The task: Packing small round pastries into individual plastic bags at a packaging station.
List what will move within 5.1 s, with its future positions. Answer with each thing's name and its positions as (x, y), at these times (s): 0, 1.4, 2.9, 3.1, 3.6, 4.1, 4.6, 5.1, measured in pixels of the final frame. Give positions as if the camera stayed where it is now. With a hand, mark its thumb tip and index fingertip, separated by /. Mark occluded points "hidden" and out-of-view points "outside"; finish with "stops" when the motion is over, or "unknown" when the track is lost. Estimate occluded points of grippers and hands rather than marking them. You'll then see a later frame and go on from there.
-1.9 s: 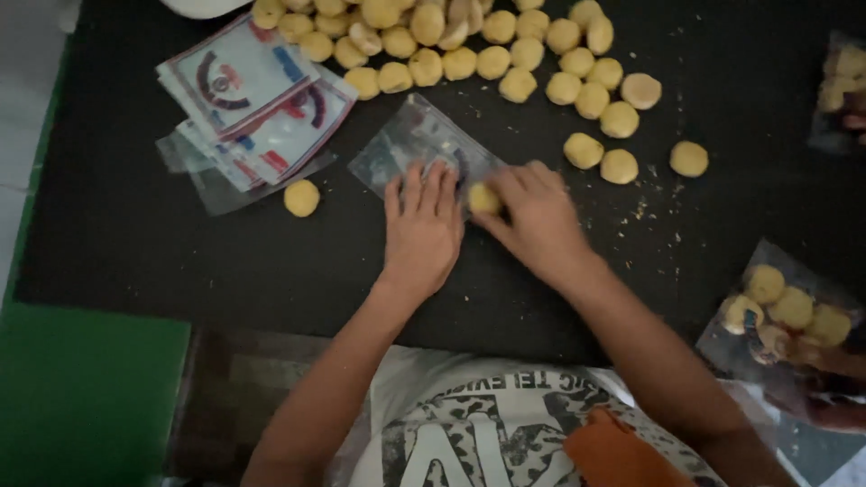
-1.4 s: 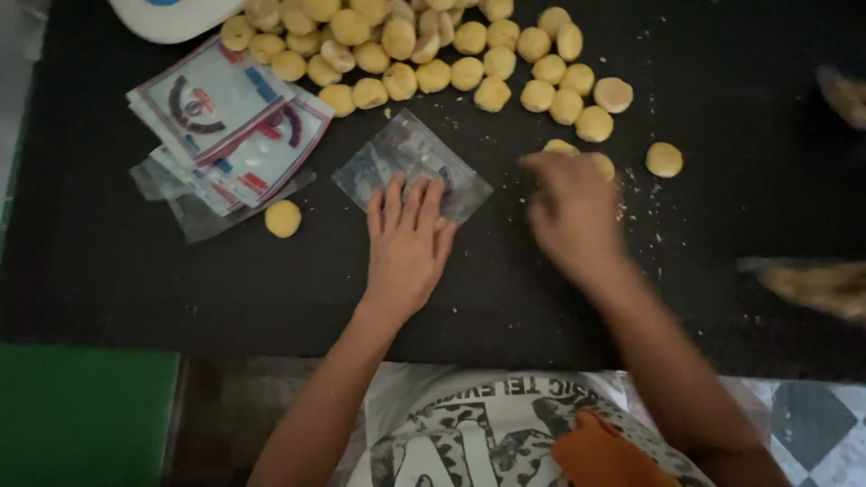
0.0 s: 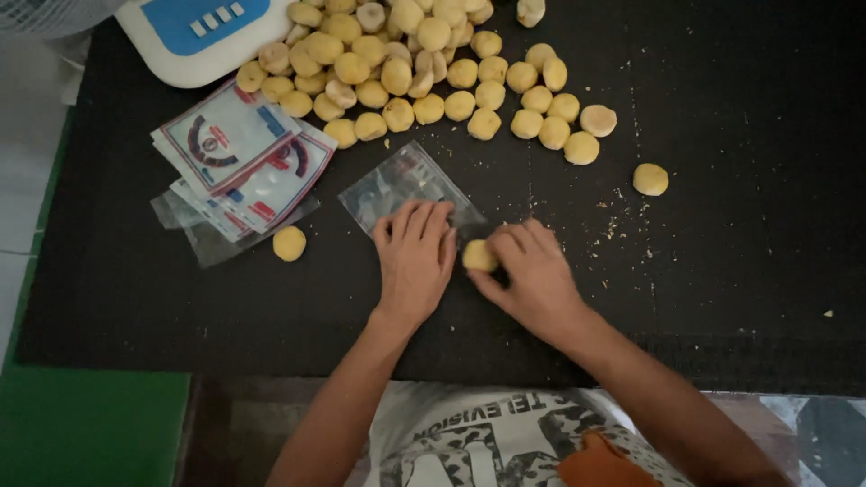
clear printed plastic bag: (409, 200) (412, 207) (430, 200) (427, 203) (430, 204) (401, 209) (391, 212) (387, 203)
round yellow pastry: (479, 256) (432, 180) (418, 169) stops
round yellow pastry: (580, 147) (580, 147) hidden hidden hidden hidden hidden (369, 237)
round pale pastry: (598, 120) (598, 120) (598, 120) (591, 125) (466, 225) hidden hidden hidden
round yellow pastry: (651, 179) (651, 179) (651, 179) (651, 179) (651, 179) (577, 223) (464, 251) (461, 230)
left hand: (454, 226)/(453, 204) (395, 242)/(399, 217) (461, 229)/(458, 193) (451, 233)/(461, 201) (454, 226)/(454, 192) (451, 232)/(456, 192) (446, 231)/(449, 205) (436, 235)/(444, 208)
right hand: (475, 271)/(491, 249) (464, 241)/(445, 199) (557, 185)/(543, 169) (589, 141)/(593, 112) (488, 229)/(485, 215) (573, 237)/(583, 206) (462, 270)/(473, 237) (447, 227)/(446, 209)

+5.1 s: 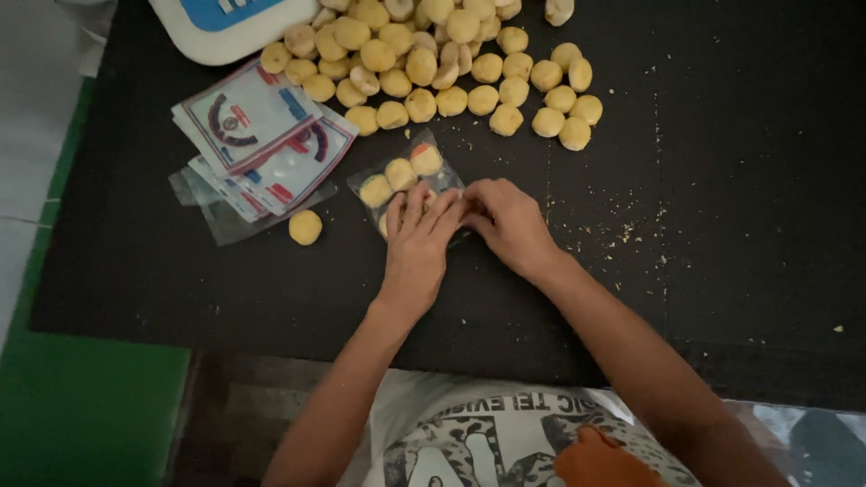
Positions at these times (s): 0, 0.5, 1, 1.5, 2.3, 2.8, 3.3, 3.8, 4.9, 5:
clear printed plastic bag: (410, 189) (438, 182) (443, 198) (439, 196) (447, 190) (726, 62) (754, 73) (754, 73) hidden hidden
clear printed plastic bag: hidden hidden hidden hidden hidden hidden (244, 126) (248, 130) (466, 211) (489, 192)
round yellow pastry: (375, 191) (397, 175) (408, 171) (409, 172) (414, 182) (572, 111) (730, 39) (730, 39) hidden hidden
round yellow pastry: (399, 173) (427, 165) (438, 166) (438, 167) (441, 171) (599, 108) (760, 44) (760, 44) hidden hidden
round yellow pastry: (426, 160) (457, 158) (467, 164) (469, 167) (471, 165) (626, 109) (786, 52) (786, 52) hidden hidden
round yellow pastry: (387, 223) (399, 217) (412, 210) (404, 211) (427, 206) (575, 139) (723, 70) (723, 70) hidden hidden
round pale pastry: hidden hidden (442, 201) hidden hidden hidden (754, 74) (754, 74) hidden hidden
round yellow pastry: (479, 221) (481, 199) (476, 196) (480, 193) (486, 189) (637, 134) (784, 80) (784, 80) hidden hidden
left hand: (454, 224)/(464, 198) (475, 215)/(474, 181) (409, 246)/(388, 201) (397, 240)/(401, 242) (416, 227)/(420, 219) (324, 143)/(300, 133) (277, 141)/(279, 138) (301, 139)/(294, 140) (465, 208)/(437, 232) (470, 221)/(454, 232)
right hand: (463, 219)/(464, 200) (484, 229)/(481, 225) (481, 236)/(482, 230) (416, 232)/(417, 205) (438, 222)/(437, 217) (723, 211)/(700, 208) (652, 137)/(648, 138) (508, 193)/(503, 171) (491, 193)/(524, 166) (468, 210)/(479, 199)

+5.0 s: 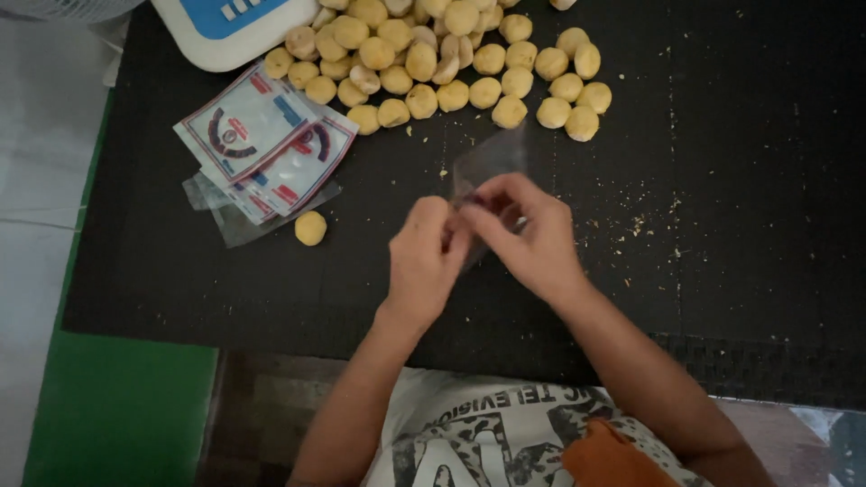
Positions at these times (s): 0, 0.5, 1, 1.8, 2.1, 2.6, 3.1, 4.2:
clear printed plastic bag: (487, 192) (464, 166) (473, 253) (464, 194) (462, 189) (476, 177) (475, 173) (467, 177)
round yellow pastry: (553, 112) (553, 112) (551, 110) (559, 143) (551, 171) (513, 221) hidden hidden
round yellow pastry: (582, 123) (582, 123) hidden hidden hidden (534, 234) (522, 212) hidden
round yellow pastry: (594, 97) (594, 97) (598, 94) (607, 123) (611, 134) (611, 134) (611, 134) (517, 213)
round yellow pastry: (566, 88) (566, 88) (566, 88) (580, 119) (589, 116) stops
left hand: (469, 222)/(452, 234) (424, 167)/(436, 131) (427, 291)/(476, 262) (472, 248)/(485, 204) (469, 231)/(469, 204) (493, 223)/(495, 189) (512, 227)/(516, 189) (502, 214)/(503, 176)
right hand: (465, 210)/(477, 199) (435, 169)/(438, 170) (550, 135)/(553, 106) (554, 151)/(565, 125) (548, 179)/(551, 151) (516, 247)/(527, 199) (520, 229)/(537, 214) (519, 232)/(533, 198)

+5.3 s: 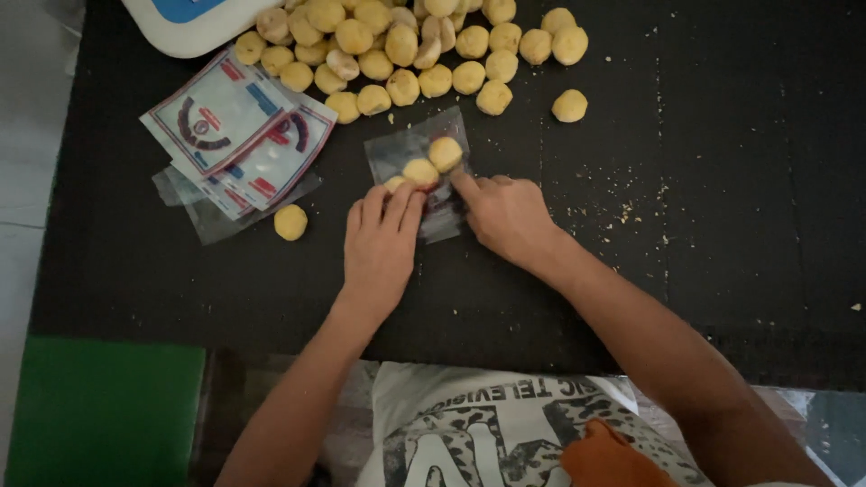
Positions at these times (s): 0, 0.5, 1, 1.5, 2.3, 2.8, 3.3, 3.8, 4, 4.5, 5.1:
clear printed plastic bag: (422, 176) (389, 143) (419, 149) (427, 149) (380, 145) (362, 151) (341, 177) (379, 166) (388, 164) (444, 171) (415, 181)
round yellow pastry: (395, 187) (371, 154) (371, 172) (371, 172) (371, 172) (371, 172) (371, 172) (371, 172) (371, 172) (409, 146) (408, 151)
round yellow pastry: (421, 173) (400, 146) (395, 154) (395, 154) (395, 154) (395, 154) (395, 154) (395, 154) (395, 154) (439, 144) (438, 148)
round yellow pastry: (445, 153) (428, 131) (415, 131) (415, 131) (415, 131) (415, 131) (415, 131) (415, 131) (415, 131) (470, 142) (471, 148)
round yellow pastry: (494, 97) (494, 97) (498, 104) hidden hidden hidden hidden hidden hidden (414, 182) (415, 176)
round yellow pastry: (570, 106) (570, 106) (570, 106) (570, 106) (455, 192) (451, 196) hidden hidden hidden (445, 183) hidden
round yellow pastry: (501, 66) (501, 66) (501, 66) (501, 66) (501, 66) (492, 134) (483, 208) (450, 165) (446, 163) (475, 177) hidden
round yellow pastry: (505, 38) (505, 38) (505, 38) (505, 38) (505, 38) (523, 73) (528, 80) stops
left hand: (418, 212)/(420, 195) (386, 199)/(393, 165) (442, 196)/(444, 168) (451, 190)/(449, 158) (444, 181)/(440, 150) (477, 202)/(460, 177) (459, 189)/(454, 175) (451, 199)/(455, 173) (449, 198)/(451, 178) (435, 209)/(434, 200) (424, 204)/(430, 207)
right hand: (471, 207)/(460, 182) (462, 200)/(437, 149) (497, 116)/(501, 88) (505, 183)/(495, 172) (475, 195)/(472, 178) (512, 118)/(508, 96) (483, 230)/(482, 192) (469, 185)/(457, 168) (472, 181)/(458, 176) (483, 214)/(476, 203) (436, 209)/(439, 199)

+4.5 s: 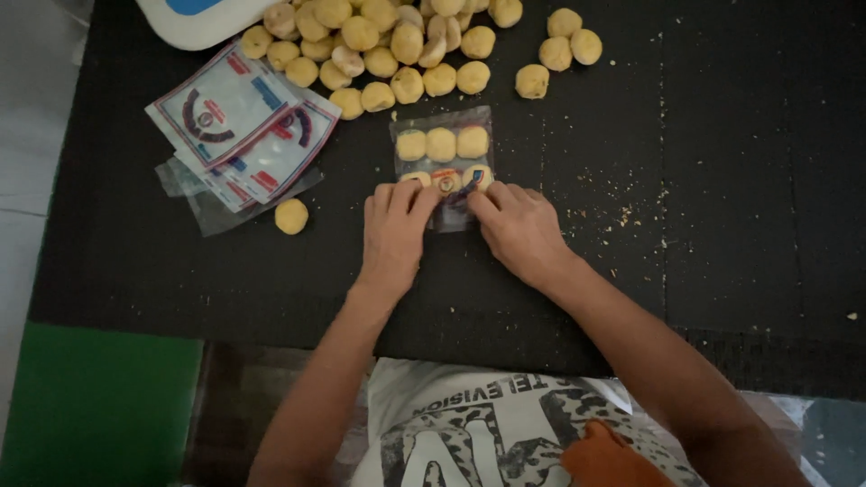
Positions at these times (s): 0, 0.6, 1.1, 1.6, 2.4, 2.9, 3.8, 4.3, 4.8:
clear printed plastic bag: (444, 168) (438, 164) (697, 129) (763, 80) (804, 74) stops
clear printed plastic bag: hidden hidden hidden (206, 113) (233, 121) (279, 123) (470, 176) (445, 136) (430, 151)
round yellow pastry: (411, 145) (411, 149) hidden hidden hidden hidden (800, 29) stops
round yellow pastry: (441, 143) (442, 146) hidden hidden hidden hidden (831, 41) stops
round yellow pastry: (472, 142) (474, 147) hidden hidden hidden hidden (865, 54) stops
round yellow pastry: (415, 180) (420, 172) hidden hidden hidden hidden (787, 58) stops
round yellow pastry: (447, 181) hidden hidden hidden hidden hidden (819, 71) stops
round yellow pastry: (476, 177) hidden hidden hidden hidden hidden (854, 83) stops
round yellow pastry: (532, 80) (532, 80) (532, 80) (532, 80) (532, 80) (532, 80) (532, 80) (527, 83) (540, 122)
left hand: (436, 208)/(435, 199) (425, 203)/(431, 205) (264, 154)/(243, 146) (228, 146)/(226, 132) (263, 131)/(245, 157) (306, 148)/(303, 141) (464, 185)/(443, 194) (448, 155)/(442, 175) (470, 186)/(449, 193)
right hand: (484, 214)/(477, 203) (437, 208)/(440, 198) (739, 101)/(718, 99) (747, 120)/(742, 114) (600, 187)/(594, 172) (420, 188)/(397, 155) (463, 182)/(479, 164) (523, 104)/(536, 57) (524, 168)/(528, 156)

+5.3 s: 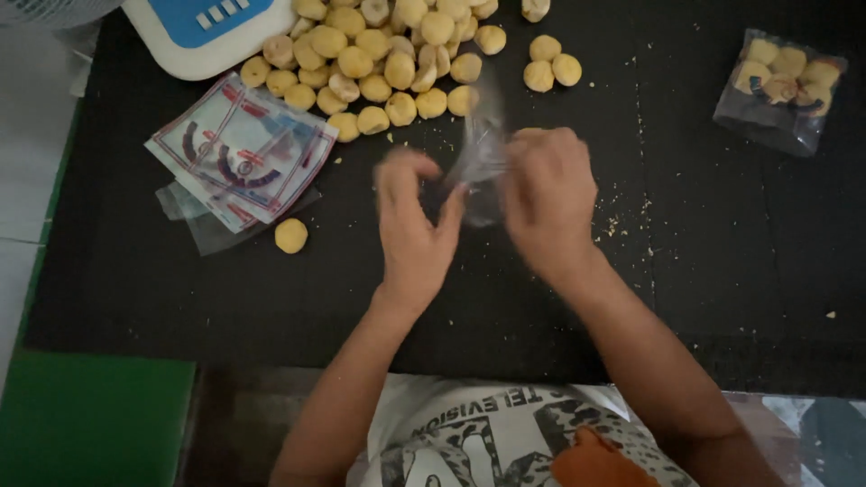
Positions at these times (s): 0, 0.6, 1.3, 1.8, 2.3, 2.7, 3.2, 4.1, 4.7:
clear printed plastic bag: (478, 160) (417, 225) (408, 232) (421, 244) (408, 226) (422, 216) (428, 225) (419, 214) (427, 215)
handful of round yellow pastries: (442, 77) (444, 66) (466, 116) (481, 128) stops
round yellow pastry: hidden hidden (465, 158) (469, 172) (469, 172) (469, 172) (467, 169) (470, 238) hidden
round yellow pastry: hidden hidden hidden (509, 179) (509, 179) (509, 179) (509, 179) (509, 179) (523, 206)
left hand: (460, 182)/(438, 175) (402, 263)/(414, 239) (427, 267)/(425, 240) (418, 296)/(432, 259) (436, 280)/(444, 244) (448, 247)/(449, 214) (454, 262)/(455, 220) (461, 241)/(455, 209) (458, 240)/(458, 200)
right hand: (506, 165)/(504, 164) (426, 85)/(438, 73) (462, 133)/(454, 98) (473, 256)/(463, 250) (463, 253)/(454, 227) (474, 150)/(480, 143) (463, 186)/(471, 147) (478, 251)/(472, 231) (517, 222)/(526, 194)

